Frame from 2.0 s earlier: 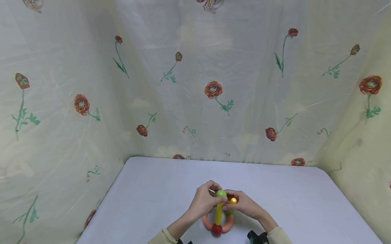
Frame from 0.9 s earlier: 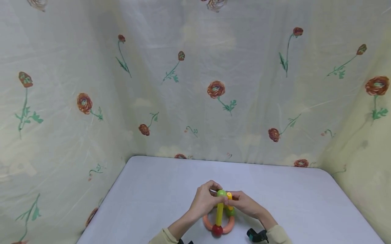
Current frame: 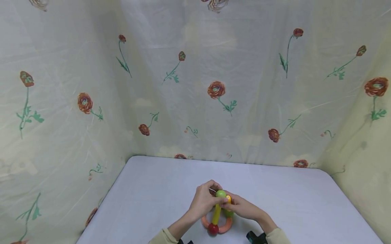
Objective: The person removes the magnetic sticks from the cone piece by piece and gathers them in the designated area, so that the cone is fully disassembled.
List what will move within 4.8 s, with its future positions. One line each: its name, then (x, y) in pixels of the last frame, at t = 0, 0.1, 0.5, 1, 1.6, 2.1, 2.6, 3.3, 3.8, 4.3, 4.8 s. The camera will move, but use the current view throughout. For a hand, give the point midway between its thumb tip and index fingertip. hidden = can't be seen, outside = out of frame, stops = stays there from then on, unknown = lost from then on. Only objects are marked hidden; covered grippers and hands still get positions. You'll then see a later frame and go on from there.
green magnetic ball: (221, 195) (220, 195) (220, 194) (219, 194) (218, 194) (218, 194) (218, 194) (219, 193) (215, 185) (194, 171) (182, 171)
left hand: (227, 189) (227, 190) (226, 190) (225, 190) (225, 190) (225, 190) (225, 190) (224, 188) (219, 180) (200, 166) (188, 167)

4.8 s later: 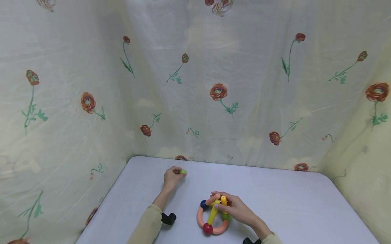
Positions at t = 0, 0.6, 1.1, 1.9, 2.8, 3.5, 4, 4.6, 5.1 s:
straight yellow magnetic stick: (213, 213) (214, 213) (214, 214) (213, 214) (213, 210) (210, 207) (212, 209) (194, 207) (188, 210)
left hand: (189, 169) (187, 168) (187, 170) (216, 202) (217, 205) (214, 202) (216, 203) (202, 203) (205, 203)

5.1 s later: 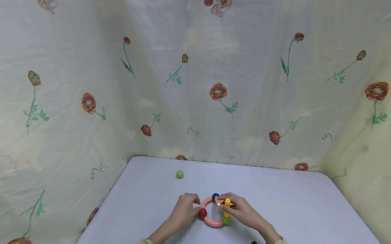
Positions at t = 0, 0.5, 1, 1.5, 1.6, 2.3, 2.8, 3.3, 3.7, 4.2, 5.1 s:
straight yellow magnetic stick: (188, 209) (183, 212) (183, 212) (183, 212) (196, 213) (193, 214) (192, 214) (186, 202) (181, 189) (178, 191) (177, 189)
straight pink magnetic stick: (218, 201) (216, 203) (215, 205) (214, 211) stops
straight orange magnetic stick: (227, 207) (228, 207) (238, 209) (243, 217) (242, 218) (238, 217) stops
left hand: (205, 202) (222, 200) (218, 210) (215, 209) (211, 208) (201, 209) (199, 210) (193, 197) (188, 184) (190, 180) (218, 200)
right hand: (220, 197) (221, 197) (234, 203) (243, 211) (243, 212) (226, 206) stops

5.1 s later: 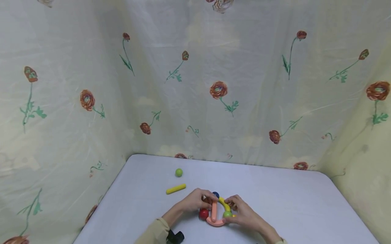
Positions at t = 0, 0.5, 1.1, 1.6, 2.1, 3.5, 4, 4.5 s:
straight pink magnetic stick: (214, 211) (216, 211) (218, 213) (217, 214) (216, 215) (189, 196) (180, 196) (179, 196)
left hand: (218, 198) (220, 201) (221, 203) (220, 205) (219, 205) (191, 192) (181, 192) (180, 192)

